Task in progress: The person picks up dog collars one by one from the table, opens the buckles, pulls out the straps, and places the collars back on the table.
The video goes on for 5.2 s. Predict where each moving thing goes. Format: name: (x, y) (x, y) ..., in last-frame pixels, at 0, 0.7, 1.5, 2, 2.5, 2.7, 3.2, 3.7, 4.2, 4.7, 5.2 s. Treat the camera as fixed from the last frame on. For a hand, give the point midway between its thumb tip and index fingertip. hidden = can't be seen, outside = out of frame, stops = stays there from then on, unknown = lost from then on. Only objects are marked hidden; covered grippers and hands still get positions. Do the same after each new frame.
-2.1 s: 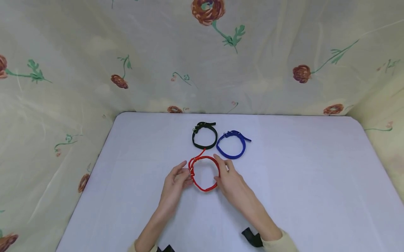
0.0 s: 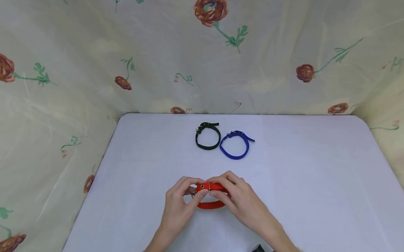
red dog collar: (210, 195) (216, 194) (219, 199) (217, 197) (216, 199) (218, 199) (216, 199) (216, 197) (218, 194) (218, 187) (211, 185)
left hand: (216, 182) (215, 180) (219, 182) (214, 180) (212, 179) (216, 181) (217, 182) (213, 179) (213, 176) (214, 172) (216, 174)
right hand: (216, 184) (217, 181) (219, 184) (219, 183) (219, 183) (220, 184) (219, 185) (220, 183) (224, 177) (225, 171) (226, 172)

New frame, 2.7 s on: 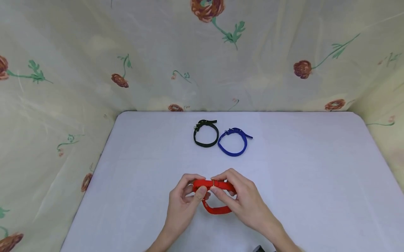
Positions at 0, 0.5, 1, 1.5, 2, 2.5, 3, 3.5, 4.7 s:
red dog collar: (217, 196) (214, 196) (214, 194) (216, 191) (216, 184) (209, 182) (216, 184) (217, 184) (211, 191)
left hand: (214, 178) (216, 179) (211, 176) (211, 174) (212, 170) (214, 171) (224, 181) (225, 180) (218, 178)
right hand: (218, 182) (217, 182) (218, 180) (222, 174) (223, 168) (224, 169) (223, 180) (225, 178) (218, 180)

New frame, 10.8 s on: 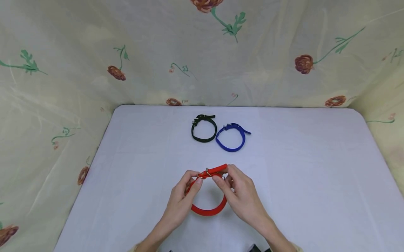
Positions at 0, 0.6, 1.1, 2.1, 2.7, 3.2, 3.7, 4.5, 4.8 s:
red dog collar: (208, 193) (209, 193) (207, 193) (208, 195) (208, 195) (206, 194) (207, 194) (213, 207) (213, 202)
left hand: (212, 175) (215, 172) (213, 174) (213, 175) (213, 175) (211, 176) (210, 178) (190, 170) (180, 163)
right hand: (220, 173) (222, 170) (220, 173) (221, 174) (220, 173) (220, 174) (225, 170) (251, 155) (264, 151)

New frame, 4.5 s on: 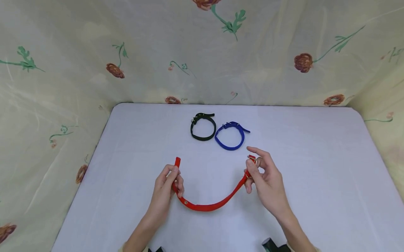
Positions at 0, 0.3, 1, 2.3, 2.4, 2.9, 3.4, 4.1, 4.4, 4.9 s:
red dog collar: (212, 206) (213, 200) (219, 166) (222, 156) (222, 156) (224, 156) stops
left hand: (189, 168) (179, 162) (166, 153) (177, 149) (177, 148) (179, 150) (177, 151) (181, 145) (197, 142) (220, 139)
right hand: (251, 153) (263, 150) (282, 143) (280, 153) (280, 153) (281, 155) (281, 155) (280, 151) (274, 143) (254, 137)

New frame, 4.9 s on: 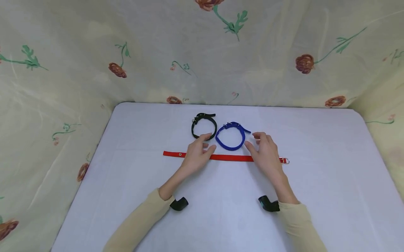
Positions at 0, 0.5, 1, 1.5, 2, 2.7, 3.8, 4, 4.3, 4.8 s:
blue dog collar: (230, 136) (230, 136) (230, 137) (228, 144) (219, 157) (213, 169) (220, 182) stops
left hand: (221, 139) (227, 140) (223, 139) (220, 147) (213, 156) (211, 160) (219, 172) stops
right hand: (254, 138) (246, 140) (243, 143) (243, 152) (235, 160) (232, 161) (222, 172) stops

